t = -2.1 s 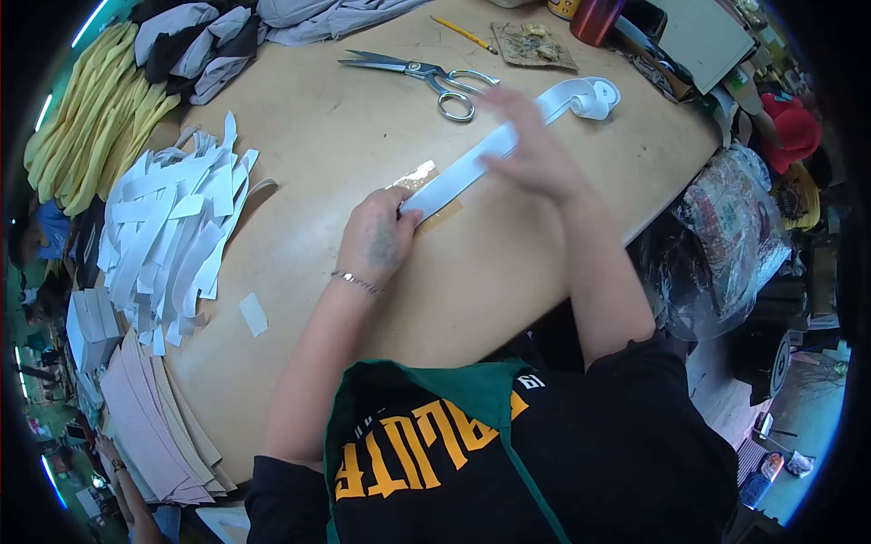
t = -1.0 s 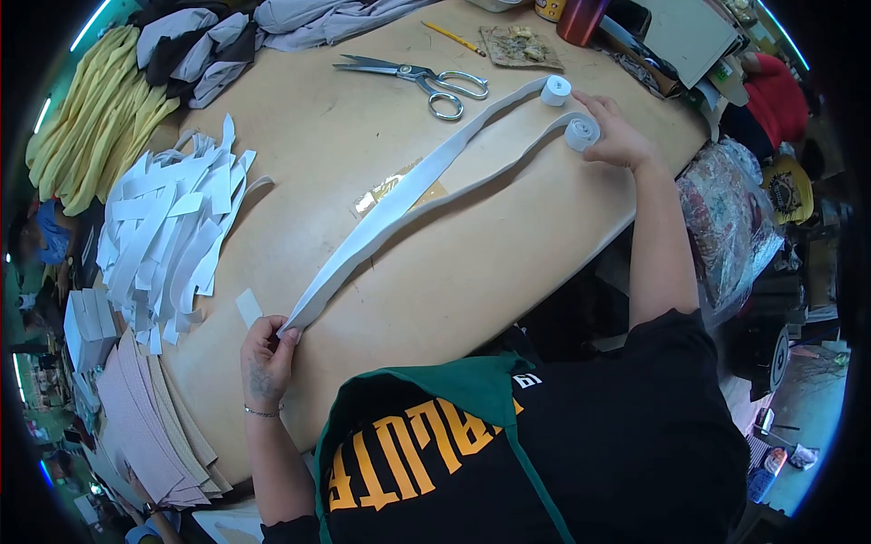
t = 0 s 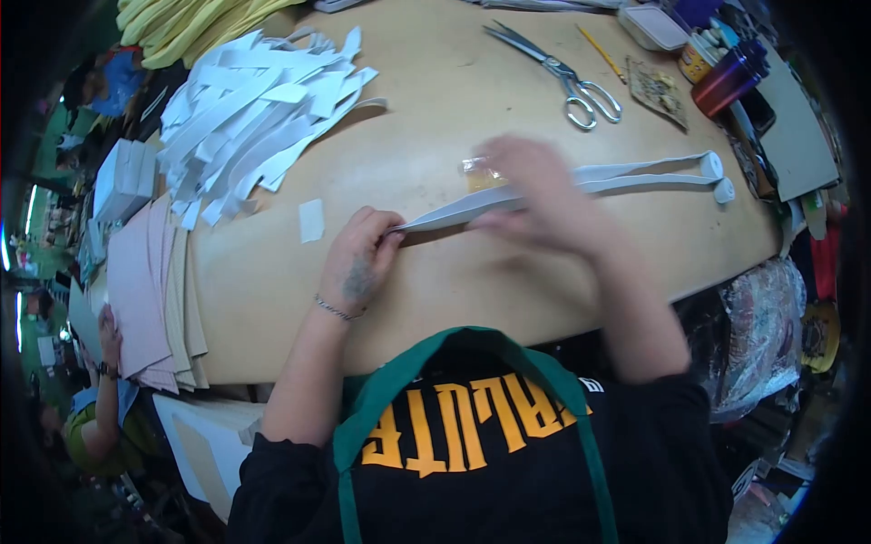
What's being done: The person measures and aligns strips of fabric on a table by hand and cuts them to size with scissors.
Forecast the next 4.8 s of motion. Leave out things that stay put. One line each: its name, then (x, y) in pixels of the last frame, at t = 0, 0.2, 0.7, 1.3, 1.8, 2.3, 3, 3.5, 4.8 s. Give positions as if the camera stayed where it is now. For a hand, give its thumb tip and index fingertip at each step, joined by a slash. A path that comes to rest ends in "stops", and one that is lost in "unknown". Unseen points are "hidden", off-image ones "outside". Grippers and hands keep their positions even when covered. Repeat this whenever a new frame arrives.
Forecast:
pair of white fabric strips with rolled ends: (578, 180) (538, 188) (522, 189) (503, 186) (462, 185) (436, 189) (427, 188) stops
left hand: (396, 236)/(397, 227) (385, 224)/(382, 216) (388, 223)/(386, 220) (347, 213)/(349, 213) (298, 228)/(297, 222) (321, 239)/(321, 233) stops
right hand: (487, 222)/(474, 165) (402, 225)/(408, 212) (407, 219)/(415, 215) (387, 213)/(381, 189) (339, 209)/(340, 200) (339, 206)/(342, 201) (338, 202)/(340, 198) (339, 201)/(341, 197) (332, 204)/(338, 201)

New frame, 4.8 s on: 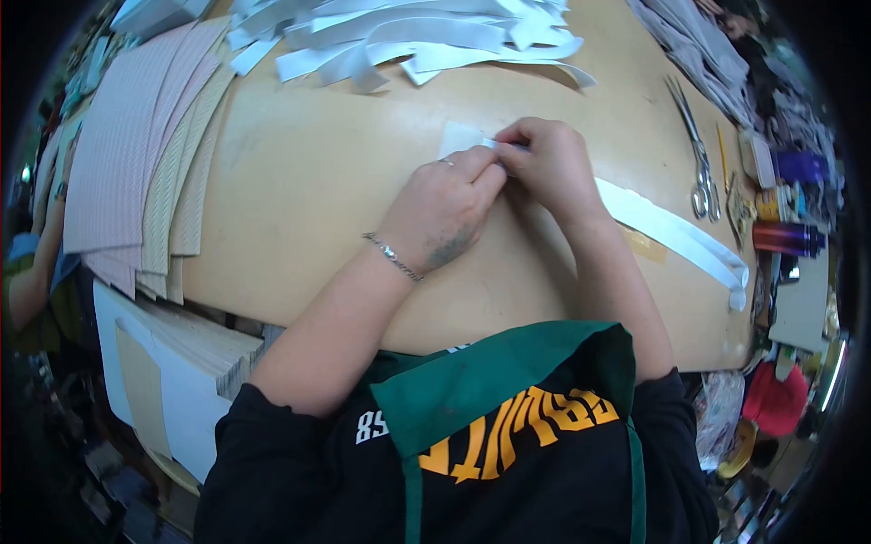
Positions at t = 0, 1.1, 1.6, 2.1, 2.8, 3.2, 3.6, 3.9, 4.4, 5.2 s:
large metal scissors: (698, 150) (698, 150) (698, 150) (698, 150) (700, 159) (707, 172) (657, 356) (636, 353) (646, 318) (648, 309)
pair of white fabric strips with rolled ends: (633, 211) (678, 232) (673, 227) (667, 223) (680, 224) (687, 236) (673, 233) (667, 229) stops
left hand: (480, 191)/(494, 177) (492, 179)/(509, 174) (619, 222)/(629, 213) (614, 219)/(628, 211) (610, 219)/(634, 217) (615, 219)/(633, 216) (615, 219)/(632, 217) (615, 219)/(632, 216) (614, 219)/(633, 216) (613, 216)/(632, 192)
right hand: (500, 148)/(500, 147) (637, 216)/(638, 209) (636, 218)/(639, 211) (659, 232)/(663, 221) (700, 194)/(709, 193) (709, 200)/(712, 209) (637, 388)/(617, 408) (619, 382)/(593, 406) (628, 343)/(601, 383) (627, 332)/(603, 373)

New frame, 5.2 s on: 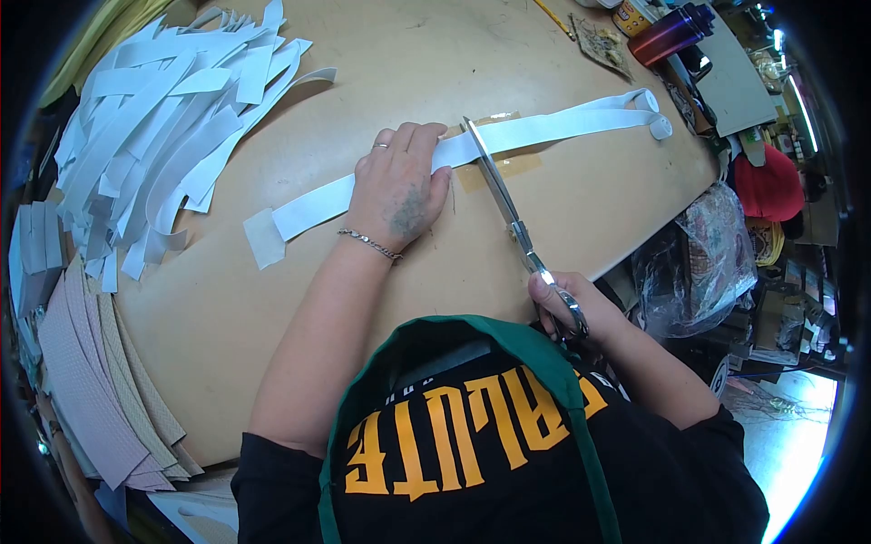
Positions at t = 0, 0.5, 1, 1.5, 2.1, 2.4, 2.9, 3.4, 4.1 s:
large metal scissors: (524, 242) (535, 267) (523, 239) (521, 241) (546, 232) (559, 231) (490, 21) stops
pair of white fabric strips with rolled ends: (483, 140) (485, 142) (486, 142) (485, 143) (595, 121) stops
cut pair of white fabric strips: hidden hidden hidden hidden (346, 194) (349, 193) (355, 189) (381, 181) (178, 68)
left hand: (438, 171)/(439, 133) (441, 176)/(451, 133) (436, 169)/(436, 120) (431, 168)/(437, 131) (436, 173)/(460, 154) (437, 174)/(464, 157) (440, 169)/(451, 128) (414, 150)/(407, 98) (152, 82)/(145, 97)
right hand: (525, 274)/(541, 317) (540, 308)/(547, 338) (525, 270)/(544, 315) (516, 277)/(541, 317) (552, 262)/(557, 309) (583, 275)/(578, 310) (507, 44)/(517, 37) (467, 167)/(457, 139) (563, 166)/(532, 100)

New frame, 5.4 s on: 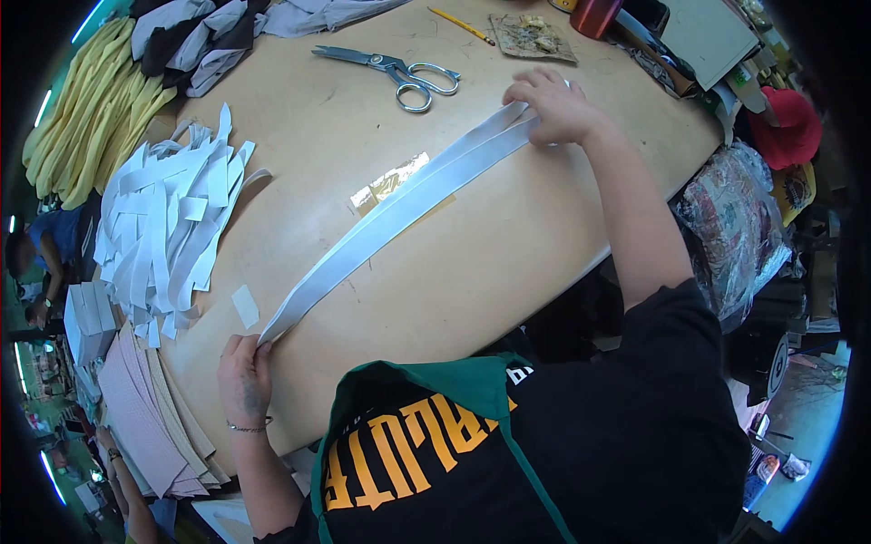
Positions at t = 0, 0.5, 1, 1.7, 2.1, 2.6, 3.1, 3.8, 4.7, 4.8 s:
pair of white fabric strips with rolled ends: (415, 199) (459, 183) (448, 187) (320, 278) (315, 281) (310, 285) (322, 263) (274, 284) (308, 248) (322, 236)
left hand: (265, 346)/(261, 343) (324, 301)/(321, 297) (309, 310)/(306, 303) (289, 318)/(287, 312) (288, 316)/(288, 312) (286, 317)/(287, 313) (254, 317)/(254, 318) (259, 322)/(255, 315) (273, 326)/(270, 309) (274, 328)/(270, 309)
right hand: (548, 134)/(514, 104) (624, 102)/(599, 73) (345, 297)/(339, 289) (290, 309)/(288, 298) (290, 306)/(286, 299) (290, 307)/(286, 301) (271, 291)/(274, 281) (264, 284)/(269, 280) (373, 222)/(361, 191) (385, 201)/(382, 185)

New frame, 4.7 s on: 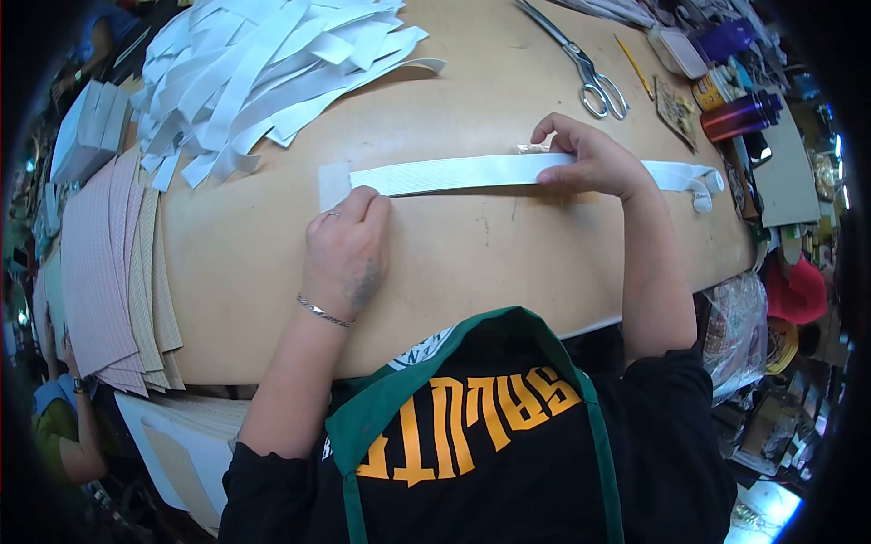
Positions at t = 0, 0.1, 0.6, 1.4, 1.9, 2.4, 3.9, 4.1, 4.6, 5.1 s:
large metal scissors: (581, 61) (581, 61) (581, 61) (581, 61) (581, 65) (606, 276) (567, 263) (568, 266) (660, 192) (589, 73)
pair of white fabric strips with rolled ends: (524, 169) (535, 167) (565, 165) (603, 166) (599, 162) (576, 163) (577, 161) (580, 165) (638, 172) (638, 172)
left hand: (370, 226)/(383, 205) (369, 228)/(383, 204) (371, 220)/(386, 204) (534, 181)/(540, 173) (532, 182)/(536, 175) (531, 179)/(534, 170) (511, 169)/(527, 167) (513, 170)/(528, 166) (519, 179)/(535, 175) (519, 173)/(529, 168)
right hand: (540, 180)/(535, 147) (549, 168)/(546, 153) (547, 166)/(550, 159) (545, 167)/(552, 157) (595, 101)/(600, 100) (616, 320)/(603, 338) (550, 304)/(557, 336) (544, 309)/(557, 338) (663, 238)/(647, 264) (588, 118)/(591, 96)

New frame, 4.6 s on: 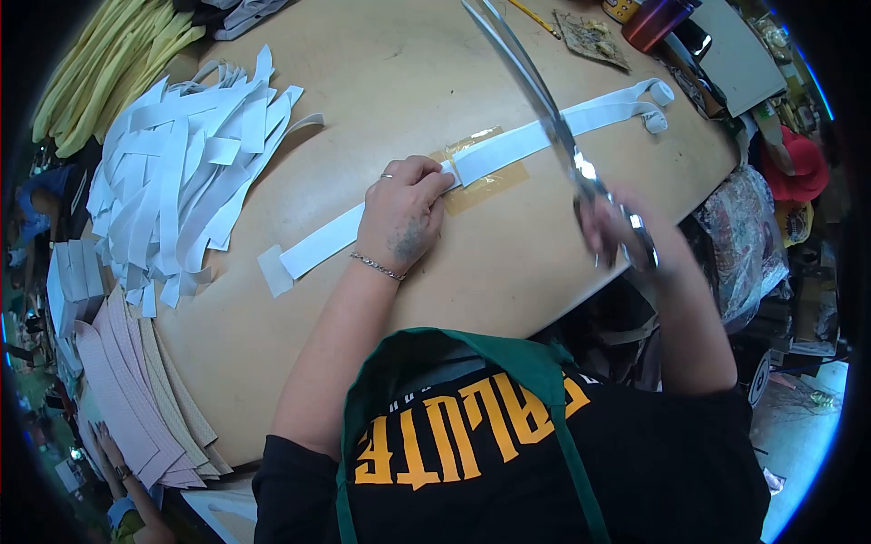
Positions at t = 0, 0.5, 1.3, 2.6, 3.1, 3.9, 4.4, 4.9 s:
large metal scissors: (569, 150) (478, 42) stops
pair of white fabric strips with rolled ends: (544, 133) (544, 133) (544, 133) (574, 120) (506, 180) (489, 179) (453, 191) (414, 215)
cut pair of white fabric strips: (357, 223) (355, 223) (369, 208) hidden hidden hidden hidden hidden
left hand: (431, 194)/(446, 183) (427, 189)/(436, 178) (376, 256)/(355, 228) (429, 183)/(398, 145) (360, 292)/(355, 288) (354, 279)/(350, 276) (328, 264)/(324, 256) (323, 267)/(325, 265)
right hand: (584, 205)/(588, 233) (479, 97)/(474, 72) (447, 190)/(450, 171) (498, 172)/(499, 154) (586, 151)/(574, 95) (588, 135)/(587, 116) (356, 253)/(352, 238) (347, 248)/(351, 242)

